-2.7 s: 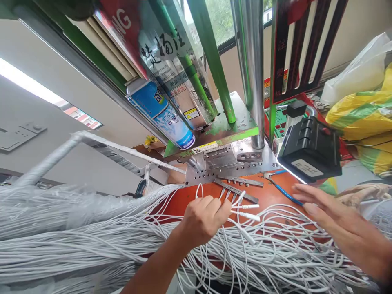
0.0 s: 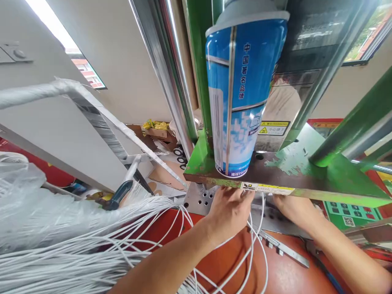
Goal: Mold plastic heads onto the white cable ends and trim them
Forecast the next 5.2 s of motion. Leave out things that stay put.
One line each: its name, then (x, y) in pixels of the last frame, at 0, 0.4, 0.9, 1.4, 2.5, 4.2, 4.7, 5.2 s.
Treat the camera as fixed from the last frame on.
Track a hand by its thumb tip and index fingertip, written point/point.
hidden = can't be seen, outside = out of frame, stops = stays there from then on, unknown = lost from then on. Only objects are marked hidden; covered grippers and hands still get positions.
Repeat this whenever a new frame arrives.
small bunch of white cables: (254, 222) (251, 224) (252, 227) (254, 228) (254, 231) (249, 218) stops

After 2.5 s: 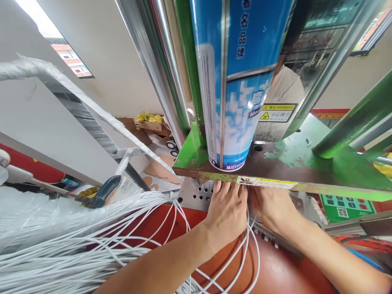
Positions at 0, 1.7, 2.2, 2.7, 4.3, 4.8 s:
small bunch of white cables: (250, 225) (245, 210) stops

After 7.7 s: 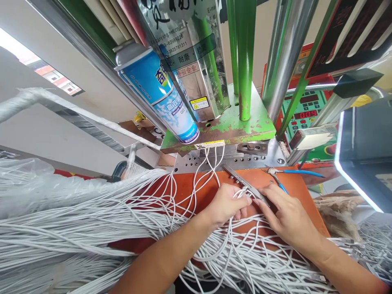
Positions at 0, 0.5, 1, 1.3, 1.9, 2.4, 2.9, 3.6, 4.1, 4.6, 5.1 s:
metal connector fixture bar: (246, 185) (248, 180) (243, 181) (243, 181) (247, 183) (239, 179) (242, 181) (245, 184) (249, 190) stops
small bunch of white cables: (212, 159) (212, 159) (212, 159) (212, 159) (212, 159) (212, 159) (212, 159) (212, 159) (212, 159) (215, 150) (224, 186)
small bunch of white cables: (241, 194) (217, 194) (238, 194) (237, 196) (243, 200) (227, 198) (232, 195) (237, 197) (214, 205) (216, 204) (211, 218)
left hand: (258, 199)/(247, 209) (219, 180)/(224, 190) (244, 185)/(243, 198) (246, 189)/(243, 200) (254, 200)/(244, 204) (234, 201)/(230, 208) (242, 190)/(234, 202) (245, 193)/(243, 202) (199, 150)/(202, 152) (213, 140)/(219, 145) (219, 186)/(232, 198)
right hand: (257, 201)/(256, 199) (265, 193)/(263, 191) (260, 196)/(259, 194) (259, 195)/(258, 192) (260, 201)/(260, 194) (251, 191)/(247, 191) (260, 186)/(257, 179) (260, 203)/(257, 199) unknown

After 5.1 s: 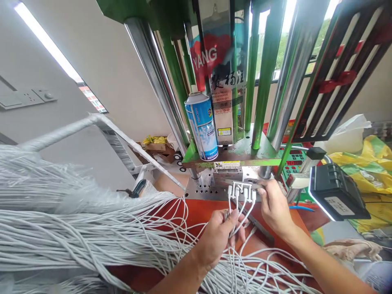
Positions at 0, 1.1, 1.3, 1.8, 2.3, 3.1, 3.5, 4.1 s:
metal connector fixture bar: (246, 183) (250, 202) (251, 206) stops
small bunch of white cables: (240, 209) (240, 224) (243, 218) (240, 209) (238, 200) (240, 206) (242, 207) (242, 211)
small bunch of white cables: (230, 237) (222, 230) (218, 226) hidden hidden (226, 215) stops
left hand: (238, 208)/(245, 222) (236, 225)/(237, 238) (236, 227)/(235, 238) unknown
right hand: (260, 188)/(257, 188) (262, 200)/(251, 213) (277, 201)/(264, 202) unknown

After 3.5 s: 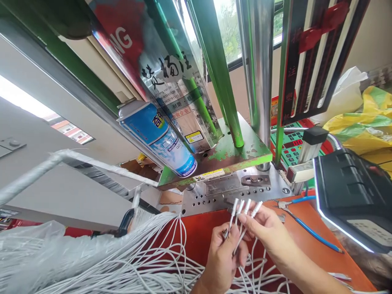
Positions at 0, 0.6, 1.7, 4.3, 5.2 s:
metal connector fixture bar: hidden hidden hidden (258, 234) (253, 227)
small bunch of white cables: (225, 236) (225, 238) (220, 239) outside (247, 246)
left hand: (235, 225)/(240, 238) (231, 228)/(247, 239) (227, 229)/(245, 241) (196, 260)/(219, 274) (252, 222)/(253, 239)
right hand: (237, 219)/(239, 218) (238, 227)/(229, 215) (238, 228)/(238, 235) (292, 248)/(284, 241) (273, 248)/(271, 245)

